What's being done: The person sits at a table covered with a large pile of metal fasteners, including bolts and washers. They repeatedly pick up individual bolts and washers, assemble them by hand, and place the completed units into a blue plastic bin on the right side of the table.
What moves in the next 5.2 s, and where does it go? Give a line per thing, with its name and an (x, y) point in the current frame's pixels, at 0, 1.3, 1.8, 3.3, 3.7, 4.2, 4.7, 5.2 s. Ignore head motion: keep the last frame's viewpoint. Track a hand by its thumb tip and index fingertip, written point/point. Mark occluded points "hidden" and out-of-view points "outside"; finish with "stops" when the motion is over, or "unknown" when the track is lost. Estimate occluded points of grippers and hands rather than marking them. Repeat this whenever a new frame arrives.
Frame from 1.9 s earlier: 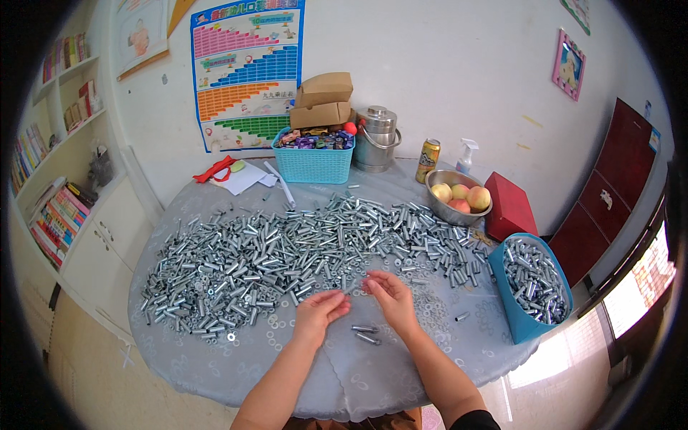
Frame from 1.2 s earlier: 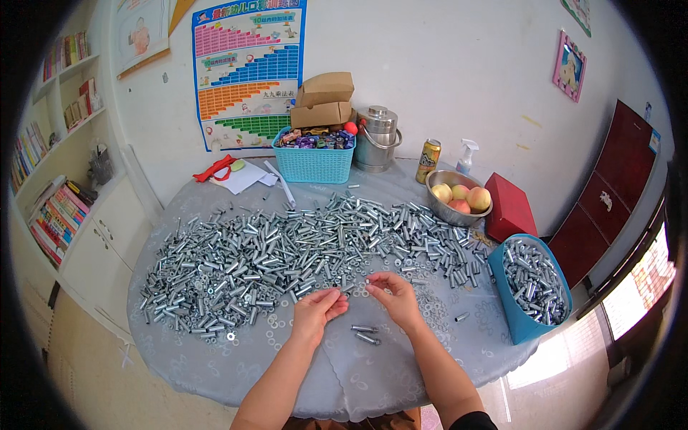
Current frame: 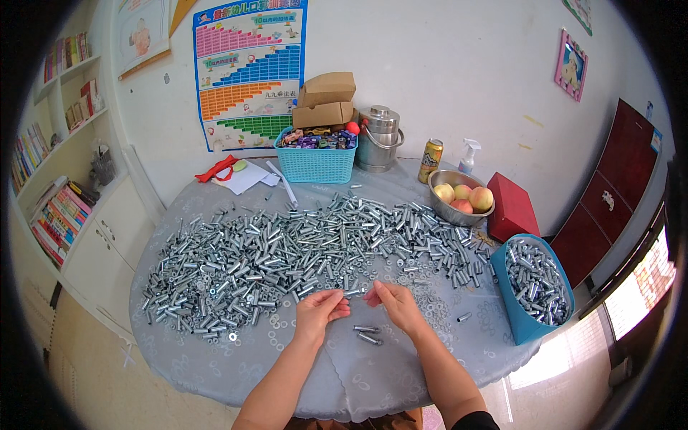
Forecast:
silver expansion bolt: (350, 292) (366, 329) stops
silver expansion bolt: hidden hidden (311, 279) (356, 295) (357, 300) (352, 288) (352, 288) (350, 296)
left hand: (338, 293)/(341, 292) (339, 294)/(332, 283) (319, 279)/(314, 276) (351, 302)/(352, 292) (357, 307)/(356, 296) (355, 302)/(352, 286) (349, 298)/(346, 282) (340, 293)/(334, 289)
right hand: (376, 284)/(366, 292) (366, 313)/(365, 310) (414, 269)/(414, 264) (374, 295)/(371, 286) (372, 293)/(366, 273) (379, 286)/(377, 279) (372, 298)/(375, 292) (365, 302)/(367, 294)

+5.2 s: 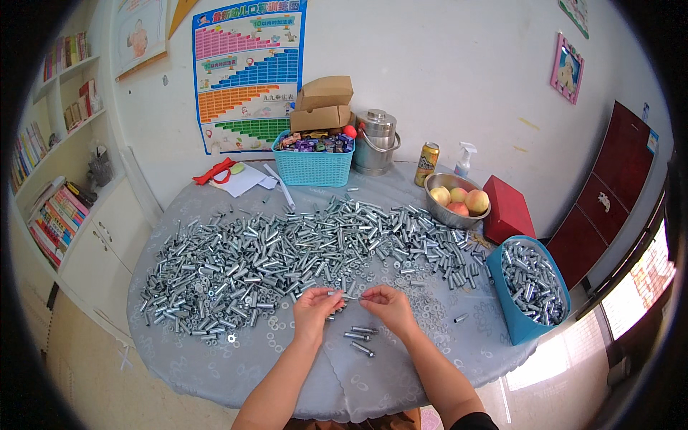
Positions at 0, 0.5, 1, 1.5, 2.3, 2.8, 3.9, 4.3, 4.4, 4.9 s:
silver expansion bolt: (347, 298) (345, 296) (350, 297) (323, 284) (336, 291) (348, 295) (347, 294) (357, 303) (362, 306) (361, 328)
left hand: (338, 295)/(331, 291) (338, 297)/(333, 295) (340, 297)/(341, 296) (316, 286)/(319, 282) (327, 291)/(330, 289) (336, 297)/(339, 297) (335, 295)/(336, 295) (345, 301)/(346, 299) (342, 299)/(343, 297) (316, 296)/(312, 292)
right hand: (363, 303)/(364, 296) (359, 304)/(361, 296) (363, 301)/(364, 292) (363, 298)/(361, 289) (360, 304)/(361, 295) (367, 298)/(367, 286) (375, 289)/(364, 293) (364, 301)/(359, 294) (359, 309)/(357, 300) (362, 314)/(364, 312)

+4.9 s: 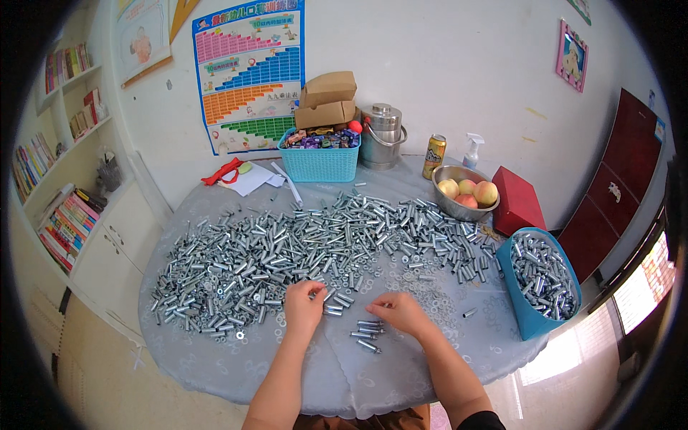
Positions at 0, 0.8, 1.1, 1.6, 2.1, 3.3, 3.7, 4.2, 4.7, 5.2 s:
silver expansion bolt: hidden (332, 287) (336, 281) (346, 295) (349, 289) (350, 289) (352, 286) (339, 281) (344, 284) (349, 287)
left hand: (324, 292)/(321, 288) (328, 292)/(326, 284) (339, 290)/(336, 278) (350, 299)/(347, 291) (351, 298)/(347, 286) (338, 289)/(339, 287) (339, 288)/(342, 288) (329, 284)/(332, 284) unknown
right hand: (370, 310)/(372, 307) (367, 261)/(366, 255) (361, 260)/(362, 253) (374, 275)/(379, 260) (372, 283)/(371, 277) (362, 289)/(361, 284) (369, 282)/(369, 274) (369, 287)/(372, 282) (366, 286)/(370, 282) (366, 281)/(362, 278)

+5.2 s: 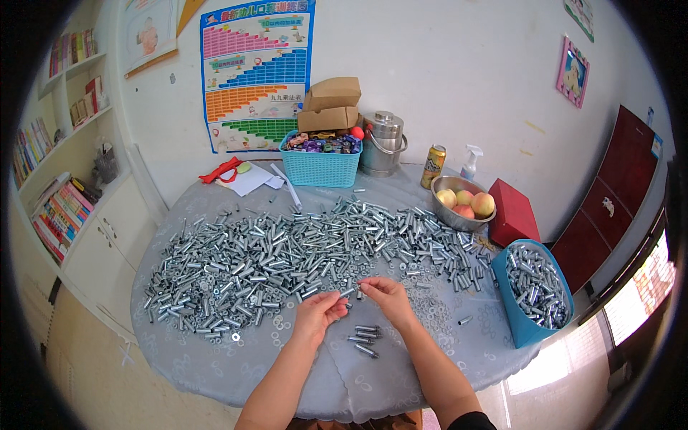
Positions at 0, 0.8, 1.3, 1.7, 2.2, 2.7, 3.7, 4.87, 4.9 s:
silver expansion bolt: (346, 292) (349, 294) (350, 295) (345, 290) (346, 289) (359, 321) hidden hidden hidden
right hand: (364, 286)/(359, 283) (361, 294)/(361, 287) (365, 290)/(363, 292) (366, 285)/(360, 289) (370, 283)/(362, 289) (361, 310)/(357, 305) (350, 309)/(346, 300) (353, 299)/(351, 290) (352, 299)/(350, 289)

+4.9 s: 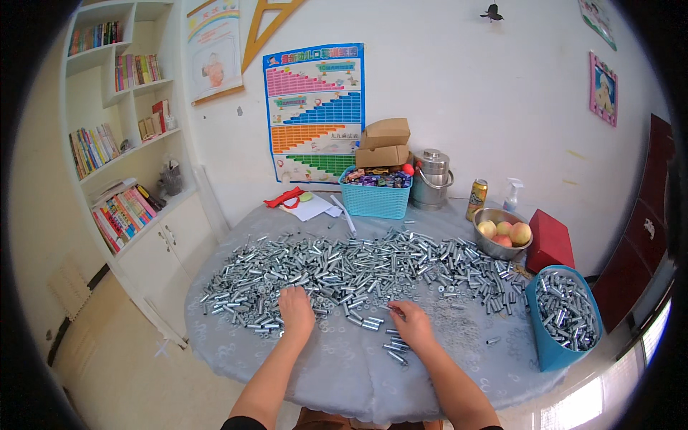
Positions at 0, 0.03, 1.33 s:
silver expansion bolt: (314, 290) (314, 290) (383, 309)
left hand: (310, 298)/(306, 295) (316, 297)/(312, 295) (375, 308)/(382, 312)

